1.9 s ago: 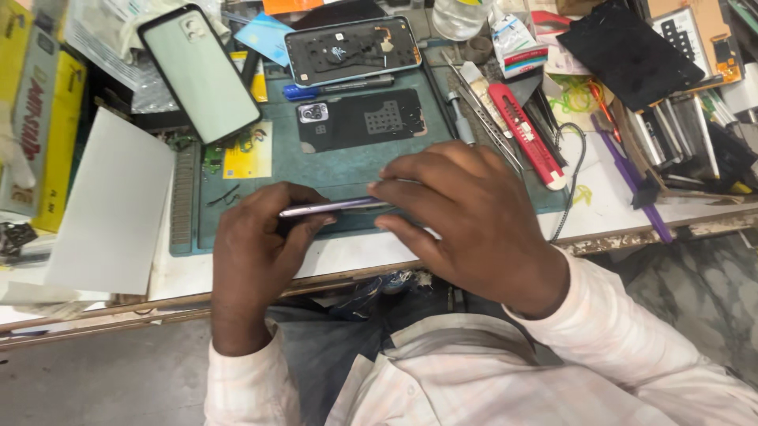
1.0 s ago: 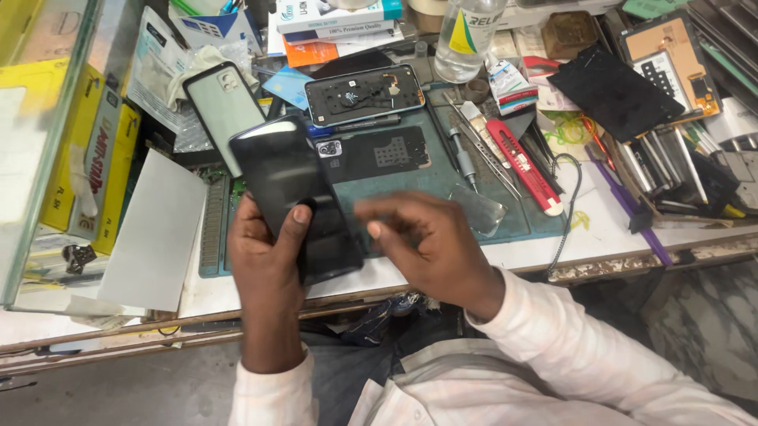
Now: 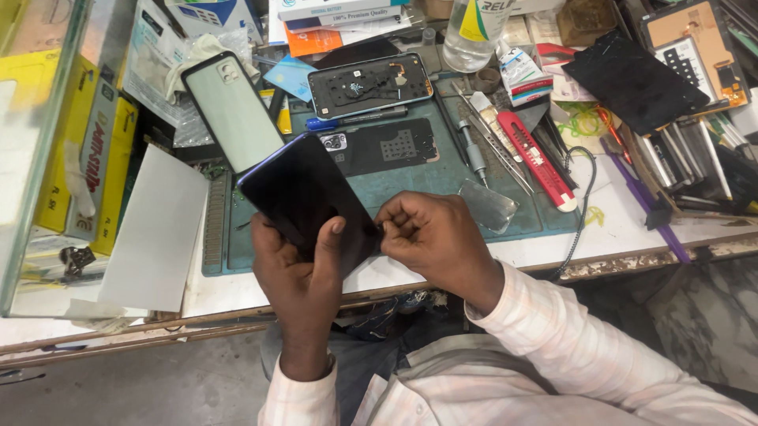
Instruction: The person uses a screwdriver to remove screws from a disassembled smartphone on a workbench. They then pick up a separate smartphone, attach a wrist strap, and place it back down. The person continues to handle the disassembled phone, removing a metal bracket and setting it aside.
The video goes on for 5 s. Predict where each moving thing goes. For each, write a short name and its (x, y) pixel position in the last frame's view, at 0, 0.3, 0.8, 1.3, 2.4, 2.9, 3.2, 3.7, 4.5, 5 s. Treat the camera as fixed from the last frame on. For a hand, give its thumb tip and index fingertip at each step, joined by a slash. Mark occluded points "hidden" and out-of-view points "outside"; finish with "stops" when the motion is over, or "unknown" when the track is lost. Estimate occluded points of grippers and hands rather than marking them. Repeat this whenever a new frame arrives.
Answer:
purple-edged smartphone with black screen and exposed back: (309, 207) (308, 207) (305, 209) (300, 206) (297, 218) (307, 215) (308, 207) (327, 214) (350, 228) (345, 232)
thin shiny metal pry card: (488, 206) (488, 206) (488, 206) (488, 206) (488, 206) (493, 195) (450, 218) (448, 214) (459, 212) (453, 214)
left hand: (336, 223)/(298, 201) (330, 220)/(292, 195) (325, 218)/(293, 194) (319, 217)/(288, 199) (310, 220)/(281, 198) (322, 218)/(294, 197) (321, 219)/(290, 185) (333, 210)/(317, 196) (334, 229)/(314, 213) (339, 237)/(325, 216)
right hand: (383, 234)/(383, 226) (384, 234)/(376, 223) (387, 236)/(378, 230) (384, 236)/(381, 231) (445, 160)/(447, 146) (478, 220)/(488, 185) (428, 229)/(429, 220) (414, 228)/(417, 212) (436, 218)/(431, 204) (426, 215)/(423, 201)

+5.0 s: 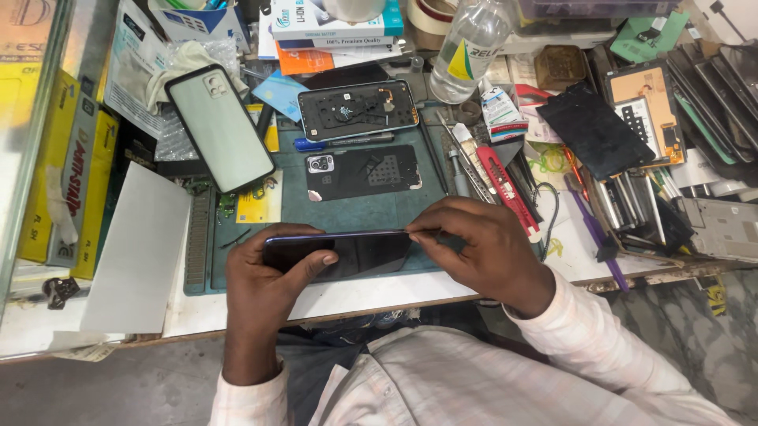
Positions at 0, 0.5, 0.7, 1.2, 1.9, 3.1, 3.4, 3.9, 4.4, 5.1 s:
purple-edged smartphone with black screen and exposed back: (339, 251) (336, 251) (334, 253) (336, 253) (334, 256) (322, 260) (299, 265) (327, 248) (335, 226) (360, 222)
thin shiny metal pry card: (441, 239) (430, 234) (424, 234) (425, 233) (428, 231) (358, 252) (297, 264) (347, 232) (404, 196) (389, 240)
left hand: (332, 256)/(319, 235) (331, 256)/(319, 241) (331, 256)/(320, 243) (332, 254)/(319, 245) (333, 255)/(318, 247) (331, 261)/(320, 257) (324, 269)/(317, 251) (339, 263)/(324, 227) (359, 216)/(345, 192) (390, 229)/(367, 215)
right hand: (418, 242)/(416, 229) (409, 240)/(407, 226) (405, 241)/(402, 227) (408, 245)/(393, 232) (411, 250)/(396, 234) (353, 263)/(340, 246) (311, 274)/(285, 254) (331, 242)/(312, 222) (383, 202)/(379, 181) (394, 229)/(364, 211)

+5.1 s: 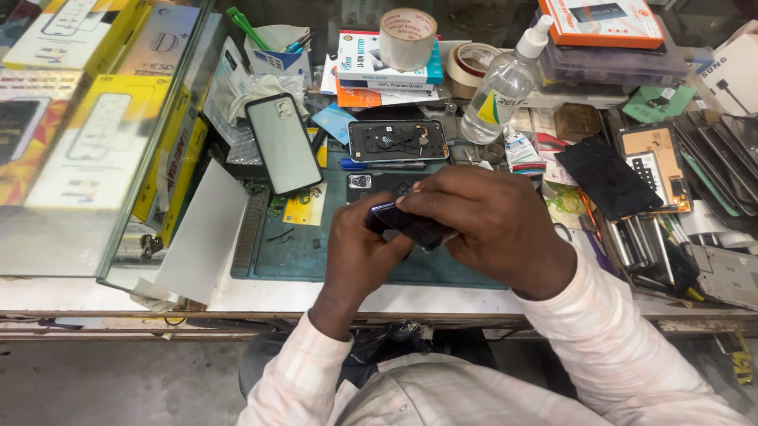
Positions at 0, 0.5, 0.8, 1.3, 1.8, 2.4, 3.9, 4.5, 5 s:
purple-edged smartphone with black screen and exposed back: (397, 220) (387, 226) (403, 216) (410, 230) (415, 238) (392, 246) (348, 259) (380, 248) (381, 244)
thin shiny metal pry card: (423, 230) (398, 232) (438, 208) (448, 223) (455, 233) (452, 250) (358, 269) (443, 238) (457, 237)
left hand: (420, 228)/(403, 216) (410, 231)/(406, 212) (417, 233)/(405, 198) (402, 252)/(409, 215) (403, 256)/(411, 228) (380, 271)/(385, 243) (361, 271)/(371, 245) (372, 267)/(374, 243) (354, 259)/(351, 242)
right hand: (428, 219)/(409, 198) (428, 232)/(391, 207) (437, 212)/(422, 183) (454, 224)/(447, 207) (459, 236)/(441, 216) (460, 254)/(438, 231) (361, 263)/(344, 251) (431, 241)/(424, 225) (444, 240)/(435, 225)

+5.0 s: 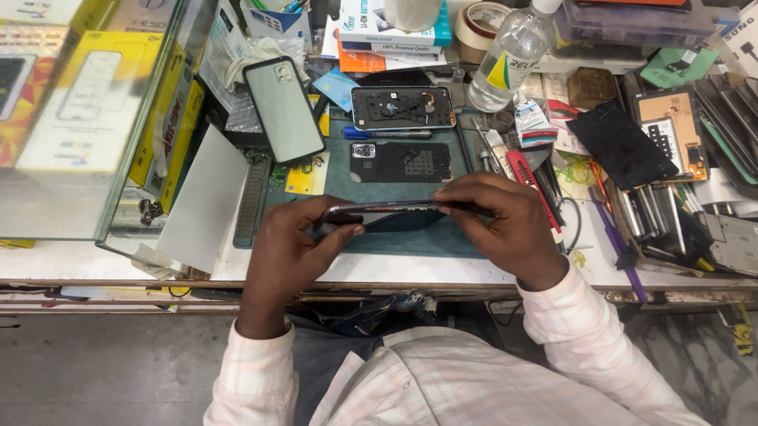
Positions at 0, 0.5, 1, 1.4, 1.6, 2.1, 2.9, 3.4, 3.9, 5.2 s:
purple-edged smartphone with black screen and exposed back: (385, 215) (392, 203) (396, 204) (397, 210) (396, 206) (397, 196) (388, 209) (416, 256) (401, 222) (405, 214)
thin shiny metal pry card: (464, 208) (469, 191) (464, 196) hidden hidden hidden (542, 163) (515, 175) stops
left hand: (358, 230)/(355, 212) (395, 203)/(391, 181) (404, 208)/(399, 187) (403, 209)/(393, 189) (403, 204)/(392, 184) (406, 202)/(393, 186) (376, 221)/(389, 198) (398, 279)/(412, 272) (353, 238)/(371, 225) (360, 251)/(357, 211)
right hand: (450, 212)/(441, 196) (445, 194)/(443, 177) (439, 189)/(441, 171) (437, 191)/(432, 175) (434, 184)/(432, 169) (436, 182)/(428, 166) (536, 172)/(555, 121) (442, 273)/(391, 189) (429, 256)/(402, 185) (426, 246)/(413, 176)

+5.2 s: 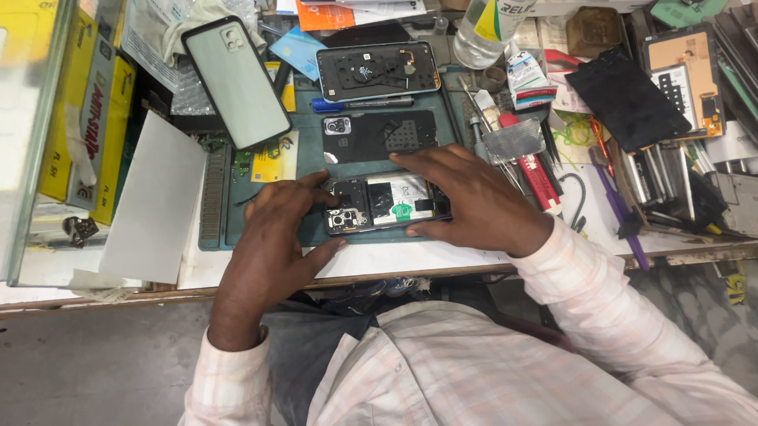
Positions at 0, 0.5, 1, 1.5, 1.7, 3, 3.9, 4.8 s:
purple-edged smartphone with black screen and exposed back: (386, 202) (386, 203) (387, 203) (388, 205) (386, 206) (384, 205) (376, 209) (367, 198)
left hand: (336, 249)/(329, 203) (334, 244)/(331, 182) (329, 195)/(334, 171) (331, 194)/(337, 182) (328, 190)/(333, 181) (310, 201)/(297, 187) (330, 204)/(305, 209) (308, 190)/(293, 196)
right hand: (413, 237)/(392, 157) (412, 241)/(392, 158) (409, 238)/(395, 160) (408, 240)/(395, 160) (407, 241)/(395, 162) (406, 241)/(393, 161) (409, 241)/(395, 169) (388, 232)/(369, 168)

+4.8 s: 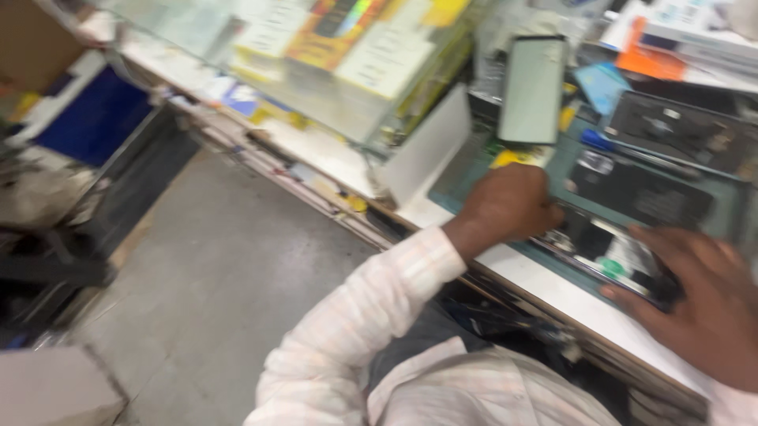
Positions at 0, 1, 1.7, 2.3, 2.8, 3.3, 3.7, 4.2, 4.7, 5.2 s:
purple-edged smartphone with black screen and exposed back: (604, 251) (615, 256) (619, 256) (627, 258) (615, 260) (600, 253) (603, 255) (611, 256) (628, 255) (612, 269)
thin shiny metal pry card: outside outside outside outside outside outside outside outside outside (663, 215)
left hand: (550, 212)/(529, 209) (556, 215)/(540, 215) (561, 237)/(550, 202) (568, 233)/(557, 209) (570, 224)/(564, 195) (559, 217)/(564, 194) (566, 222)/(565, 192) (571, 224)/(577, 189) (586, 217)/(606, 190) (564, 229)/(573, 214)
right hand: (604, 293)/(629, 227) (620, 304)/(656, 233) (629, 308)/(654, 235) (639, 312)/(662, 235) (629, 317)/(653, 253) outside outside outside outside (633, 228)/(627, 212)

